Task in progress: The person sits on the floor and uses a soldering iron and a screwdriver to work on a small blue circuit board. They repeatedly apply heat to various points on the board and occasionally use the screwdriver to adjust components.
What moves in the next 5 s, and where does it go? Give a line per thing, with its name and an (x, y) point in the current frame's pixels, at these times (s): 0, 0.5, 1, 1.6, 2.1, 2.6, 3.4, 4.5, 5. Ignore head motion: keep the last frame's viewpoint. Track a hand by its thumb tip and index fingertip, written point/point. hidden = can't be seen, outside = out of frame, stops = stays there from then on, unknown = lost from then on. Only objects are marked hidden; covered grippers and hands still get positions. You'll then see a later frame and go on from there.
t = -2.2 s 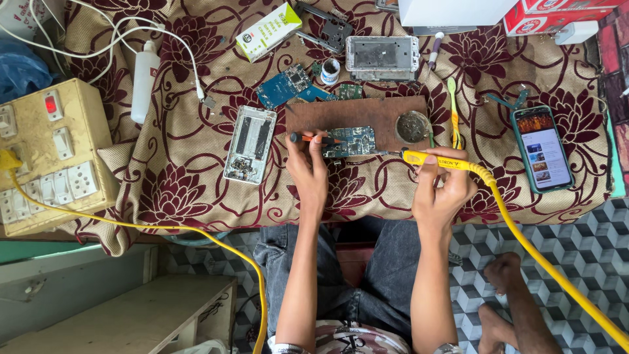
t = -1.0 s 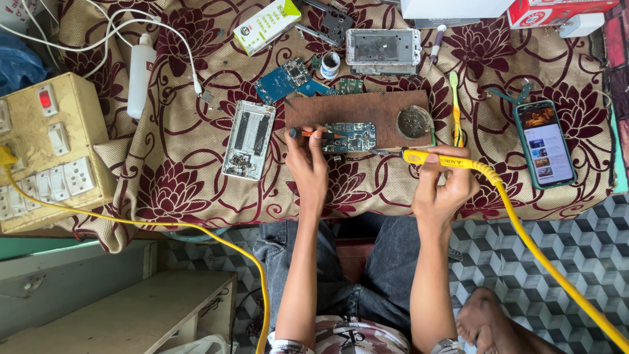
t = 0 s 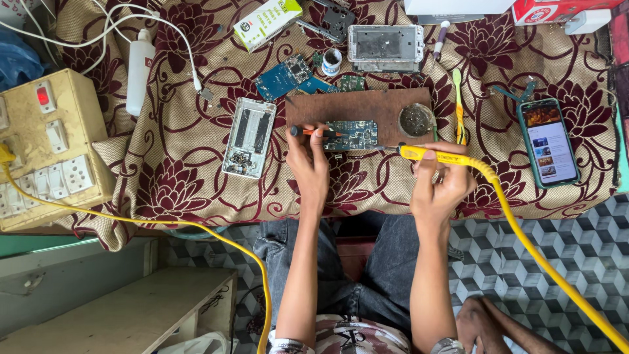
yellow soldering iron: (430, 155) (430, 154) (438, 151) (441, 148) (439, 148) (439, 151) (439, 151) (436, 153) (428, 152)
right hand: (429, 149)/(428, 144) (429, 149)/(429, 145) (439, 145)/(437, 142) (443, 142)/(441, 139) (441, 142)/(439, 139) (441, 145)/(438, 143) (442, 146)/(438, 143) (439, 149)/(436, 145) (431, 147)/(428, 143)

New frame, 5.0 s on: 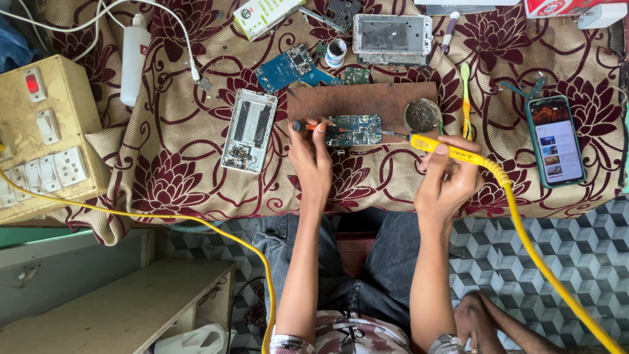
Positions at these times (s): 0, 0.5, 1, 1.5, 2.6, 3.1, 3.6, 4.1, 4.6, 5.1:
yellow soldering iron: (441, 148) (435, 146) (435, 144) (440, 142) (442, 148) (446, 154) (443, 149) (441, 145) (446, 144) (457, 139)
right hand: (444, 144)/(441, 139) (436, 141)/(433, 135) (435, 140)/(433, 134) (441, 139)/(439, 133) (442, 143)/(441, 138) (447, 146)/(444, 143) (443, 143)/(440, 138) (441, 141)/(439, 137) (447, 139)/(445, 136) (459, 137)/(460, 130)

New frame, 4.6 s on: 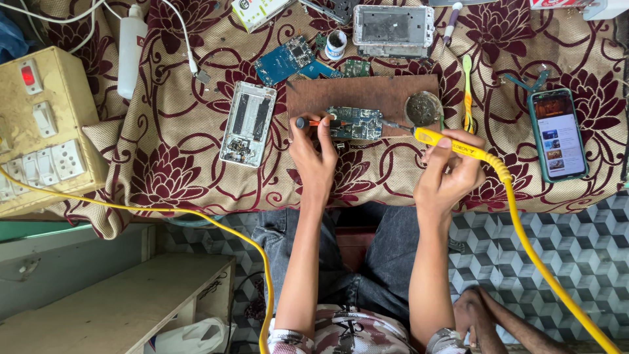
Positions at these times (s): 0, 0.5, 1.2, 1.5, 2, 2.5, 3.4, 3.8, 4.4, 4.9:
yellow soldering iron: (444, 142) (456, 137) (444, 132) (450, 109) (430, 76) (427, 78) (444, 86) stops
right hand: (446, 137)/(444, 134) (458, 135)/(458, 128) (445, 128)/(443, 124) (453, 105)/(452, 102) (428, 70)/(433, 74) (428, 73)/(431, 75) (449, 82)/(450, 80) (446, 80)/(447, 82) (450, 85)/(449, 87) (447, 80)/(448, 84)

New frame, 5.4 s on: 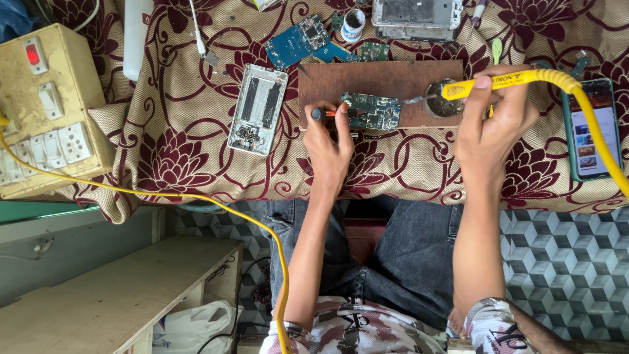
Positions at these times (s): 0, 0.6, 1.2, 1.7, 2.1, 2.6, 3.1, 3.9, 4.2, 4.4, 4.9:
yellow soldering iron: (479, 85) (480, 85) (483, 91) (496, 114) (476, 134) (478, 113) (462, 115) (475, 119) (480, 121) (472, 121) (472, 121)
small orange and black screwdriver: (331, 113) (332, 115) (332, 115) (337, 118) (332, 128) (323, 116) (327, 115) stops
left hand: (341, 107)/(334, 110) (342, 108)/(336, 111) (343, 108)/(335, 111) (346, 109)/(339, 112) (342, 118)/(334, 123) (329, 110)/(327, 115) (333, 109)/(329, 115) stops
right hand: (483, 76)/(480, 82) (483, 79)/(480, 83) (487, 82)/(481, 88) (501, 106)/(493, 110) (480, 126)/(476, 126) (481, 109)/(480, 105) (463, 108)/(462, 106) (478, 114)/(474, 114) (483, 115)/(479, 114) (475, 115)/(471, 116) (475, 115)/(473, 116)

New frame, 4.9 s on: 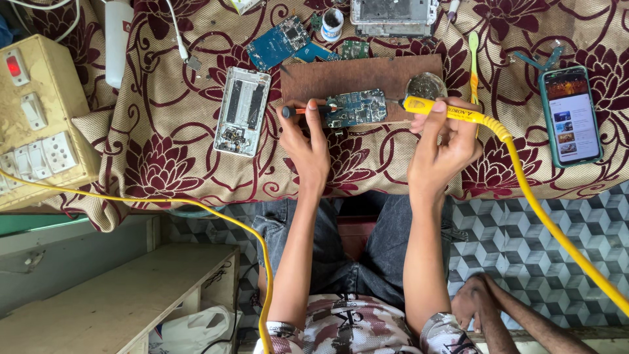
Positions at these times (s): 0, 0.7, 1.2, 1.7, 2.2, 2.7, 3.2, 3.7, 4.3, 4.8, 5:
yellow soldering iron: (438, 109) (447, 111) (441, 110) (437, 109) (444, 107) (438, 109) (445, 108) (434, 114) (433, 114) (432, 111) (431, 97)
right hand: (440, 103)/(439, 104) (450, 104)/(445, 106) (443, 103)/(440, 104) (438, 104)/(435, 104) (446, 101)/(442, 103) (440, 104)/(436, 104) (447, 103)/(444, 103) (437, 108)/(435, 104) (435, 109)/(431, 110) (430, 106)/(430, 102) (424, 93)/(429, 90)

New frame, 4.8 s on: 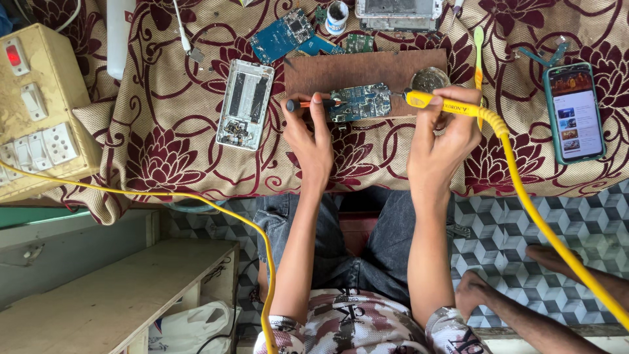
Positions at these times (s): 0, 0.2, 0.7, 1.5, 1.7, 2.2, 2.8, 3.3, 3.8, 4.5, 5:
yellow soldering iron: (439, 103) (440, 89) (440, 93) (448, 103) (446, 106) (431, 109) (433, 106) (433, 110) (428, 109) stops
right hand: (438, 98)/(438, 94) (432, 84)/(437, 82) (437, 77)/(441, 88) (447, 98)/(449, 92) (447, 100)/(444, 97) (428, 102)/(428, 101) (430, 98)/(430, 98) (429, 102)/(429, 104) (425, 102)/(425, 102) stops

